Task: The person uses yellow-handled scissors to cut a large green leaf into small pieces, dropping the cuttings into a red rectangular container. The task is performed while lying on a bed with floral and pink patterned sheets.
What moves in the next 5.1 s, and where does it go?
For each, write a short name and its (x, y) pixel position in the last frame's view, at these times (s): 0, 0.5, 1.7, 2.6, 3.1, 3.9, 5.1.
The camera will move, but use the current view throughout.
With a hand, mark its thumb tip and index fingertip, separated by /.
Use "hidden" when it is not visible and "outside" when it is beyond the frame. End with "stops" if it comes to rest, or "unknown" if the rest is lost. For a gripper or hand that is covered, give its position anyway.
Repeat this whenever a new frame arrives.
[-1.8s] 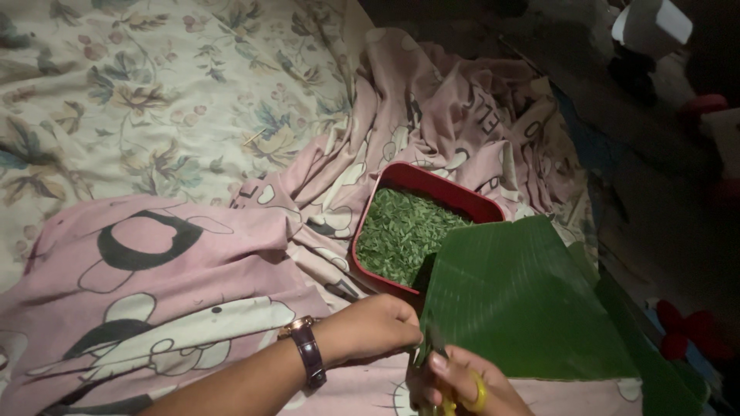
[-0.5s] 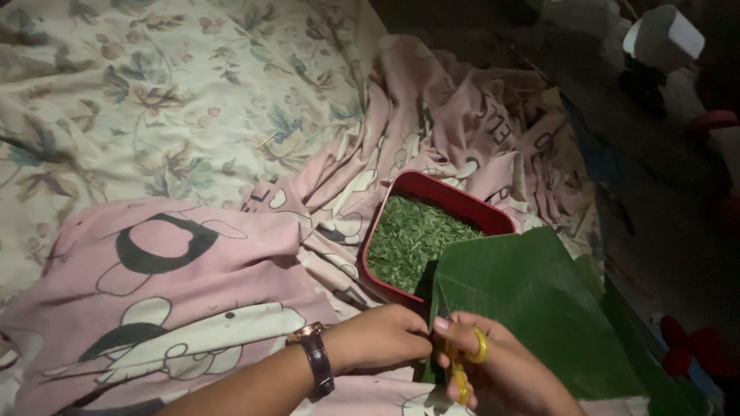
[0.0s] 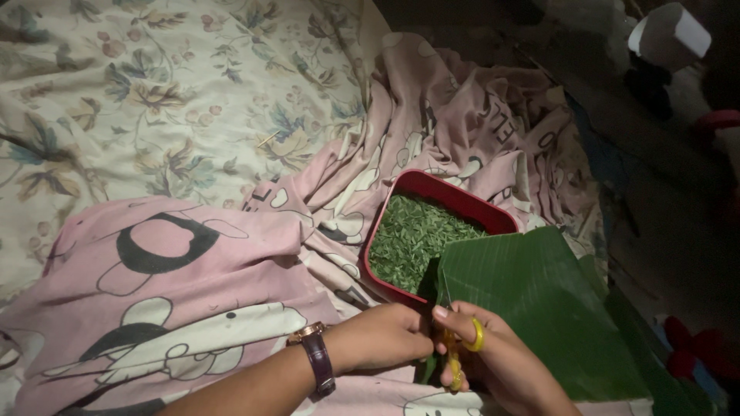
yellow-handled scissors: (451, 335) (449, 324) (446, 302) (447, 285) (450, 282) (449, 278) (442, 285)
narrow green leaf strip: (432, 346) (432, 346) (430, 338) (431, 336) (432, 332) (431, 325) (414, 263)
left hand: (427, 348)/(424, 355) (430, 337)/(418, 352) (438, 340)/(445, 358) (435, 342)/(443, 350) (429, 347)/(410, 364) (436, 301)/(424, 307) (406, 262)/(405, 270)
right hand: (440, 310)/(444, 332) (437, 313)/(434, 327) (440, 282)/(441, 305) (439, 267)/(436, 288) (441, 265)/(443, 287) (430, 269)/(433, 290) (423, 285)/(422, 288)

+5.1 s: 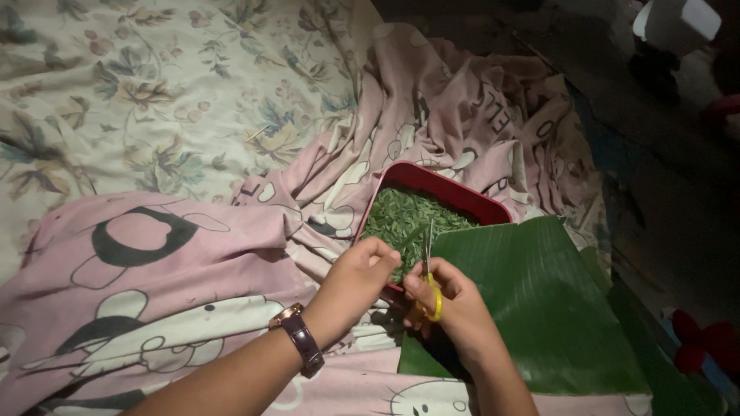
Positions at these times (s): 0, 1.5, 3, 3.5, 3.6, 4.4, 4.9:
yellow-handled scissors: (431, 278) (422, 277) (417, 279) (417, 279) (414, 277) (410, 281) (416, 281)
right hand: (412, 278)/(412, 282) (401, 277)/(410, 287) (397, 282)/(406, 288) (400, 283)/(405, 287) (394, 282)/(403, 285) stops

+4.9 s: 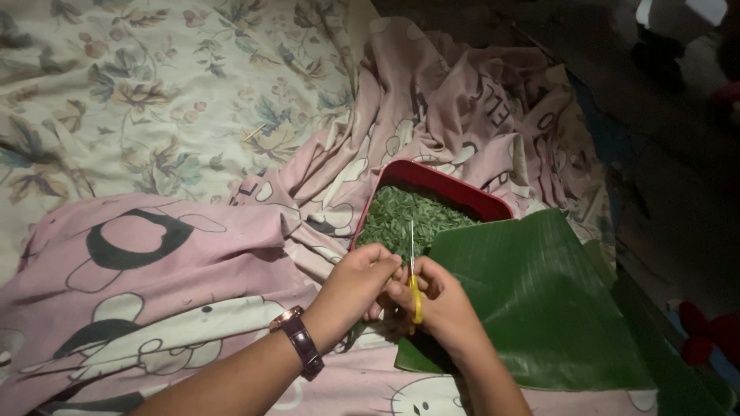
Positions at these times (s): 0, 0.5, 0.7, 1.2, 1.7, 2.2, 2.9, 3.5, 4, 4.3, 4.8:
right hand: (392, 286)/(400, 285) (392, 291)/(397, 286) (394, 288)/(400, 285) (390, 301)/(395, 291) (393, 289)/(400, 290) (389, 295)/(394, 288) (388, 295)/(394, 291) (393, 294)/(398, 289) (401, 285)/(408, 286) stops

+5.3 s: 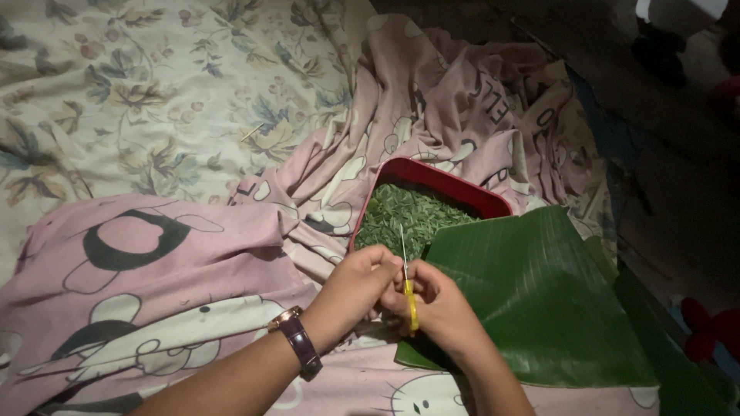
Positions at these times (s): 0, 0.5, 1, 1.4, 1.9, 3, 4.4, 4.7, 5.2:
yellow-handled scissors: (408, 282) (407, 283) (411, 283) (414, 284) (439, 310) (411, 299) (421, 294) stops
narrow green leaf strip: (399, 269) (395, 271) (387, 283) (386, 284) (390, 279) (389, 286) (394, 282) stops
left hand: (395, 260)/(397, 278) (394, 260)/(397, 277) (394, 257)/(393, 276) (393, 256)/(393, 276) (393, 257)/(394, 260) (401, 260)/(397, 273) stops
right hand: (390, 295)/(395, 289) (389, 298)/(392, 288) (389, 297)/(397, 291) (392, 298)/(401, 293) (414, 332)/(415, 303) (404, 321)/(405, 293) (412, 312)/(413, 291) (411, 310)/(415, 289) (404, 310)/(408, 292)

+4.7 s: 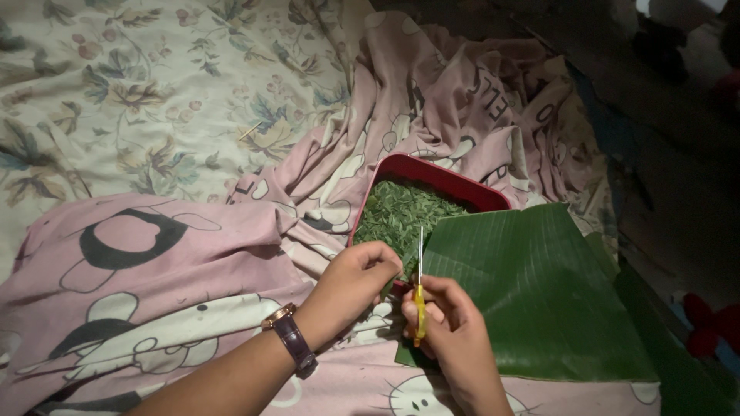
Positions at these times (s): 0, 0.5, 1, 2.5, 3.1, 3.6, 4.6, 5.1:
yellow-handled scissors: (419, 288) (415, 290) (414, 291) (409, 297) stops
right hand: (409, 306)/(413, 286) (403, 307)/(406, 289) (401, 310)/(406, 289) (399, 317)/(404, 297) stops

